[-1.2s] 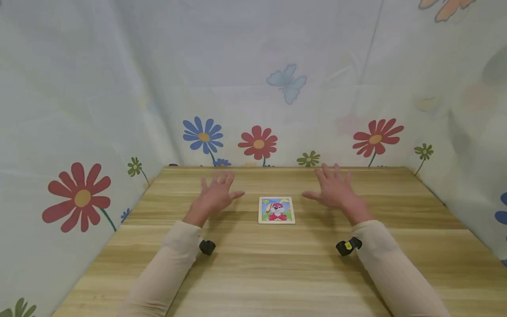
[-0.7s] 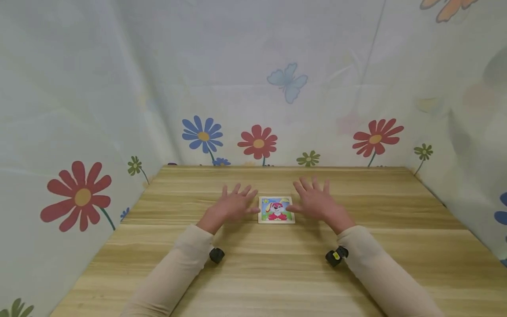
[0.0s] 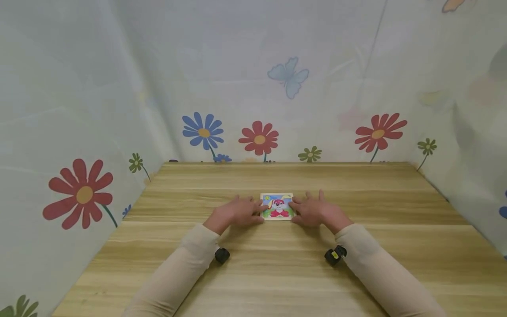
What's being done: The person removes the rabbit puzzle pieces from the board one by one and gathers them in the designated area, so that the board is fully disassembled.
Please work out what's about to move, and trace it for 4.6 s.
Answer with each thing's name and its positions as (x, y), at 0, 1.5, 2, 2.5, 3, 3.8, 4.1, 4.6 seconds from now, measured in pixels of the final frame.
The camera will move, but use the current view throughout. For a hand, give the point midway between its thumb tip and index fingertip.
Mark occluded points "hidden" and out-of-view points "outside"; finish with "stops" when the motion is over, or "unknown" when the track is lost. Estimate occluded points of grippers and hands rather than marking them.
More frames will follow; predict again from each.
right hand: (284, 209) (284, 214) (279, 213) (265, 209) (262, 205) (262, 201) stops

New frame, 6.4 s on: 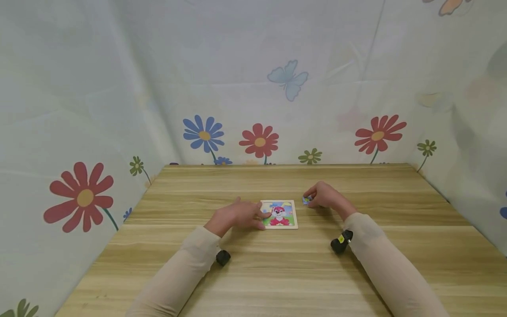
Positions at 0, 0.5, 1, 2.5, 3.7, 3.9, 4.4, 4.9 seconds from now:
blue puzzle piece with red patch: (277, 205) (277, 205) (276, 205) (276, 204) (276, 203) (276, 203) (276, 202) (295, 191)
right hand: (299, 200) (292, 195) (268, 205) (268, 205) (268, 201) (269, 201) (270, 199) (287, 190)

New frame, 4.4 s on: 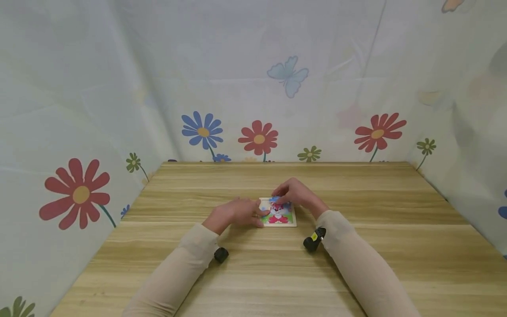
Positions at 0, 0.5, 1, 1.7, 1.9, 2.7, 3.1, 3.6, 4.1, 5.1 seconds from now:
blue puzzle piece with red patch: (276, 200) (295, 189) (317, 188) (317, 196) stops
right hand: (269, 198) (287, 188) (309, 187) (311, 195) (311, 195) (310, 196) (306, 192) (277, 202) stops

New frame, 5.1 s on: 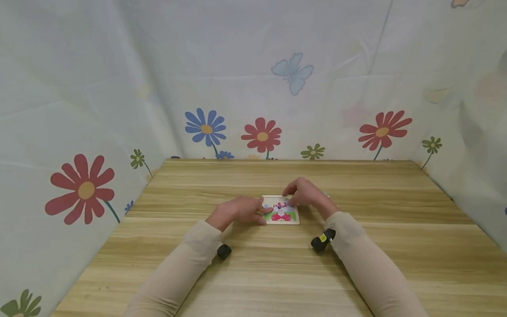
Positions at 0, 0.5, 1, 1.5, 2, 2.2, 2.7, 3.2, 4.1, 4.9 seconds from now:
blue and pale yellow corner puzzle piece: (289, 199) (292, 195) (324, 191) (336, 196) stops
right hand: (280, 199) (284, 194) (314, 190) (326, 193) (326, 194) (325, 193) (324, 194) (322, 187) (269, 208) (269, 206)

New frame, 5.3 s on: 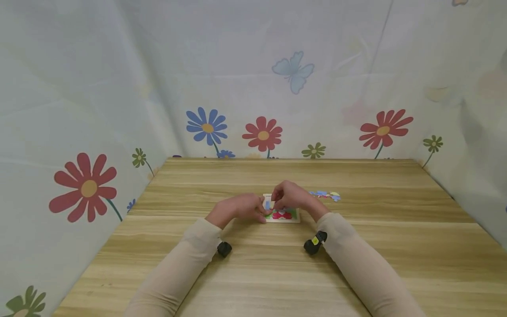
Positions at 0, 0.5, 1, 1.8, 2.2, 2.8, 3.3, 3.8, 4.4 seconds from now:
light blue edge puzzle piece: (269, 205) (269, 202) (277, 189) (308, 194) (310, 204) (310, 204) (310, 203) hidden hidden
right hand: (269, 204) (269, 201) (273, 187) (303, 192) (306, 201) (306, 203) (306, 201) (281, 201) (275, 204)

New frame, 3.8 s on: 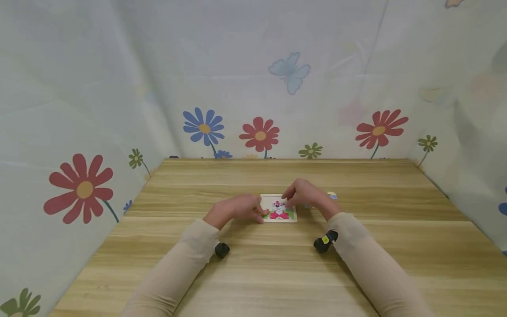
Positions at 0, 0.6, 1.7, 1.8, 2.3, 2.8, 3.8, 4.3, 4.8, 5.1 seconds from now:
rabbit face puzzle piece: (278, 205) (278, 204) (277, 202) (277, 202) (275, 200) (300, 199) (324, 202) (321, 203) (319, 204) hidden
right hand: (279, 200) (272, 203) (272, 202) (271, 202) (269, 200) (294, 197) (317, 201) (315, 203) (313, 198) (290, 201)

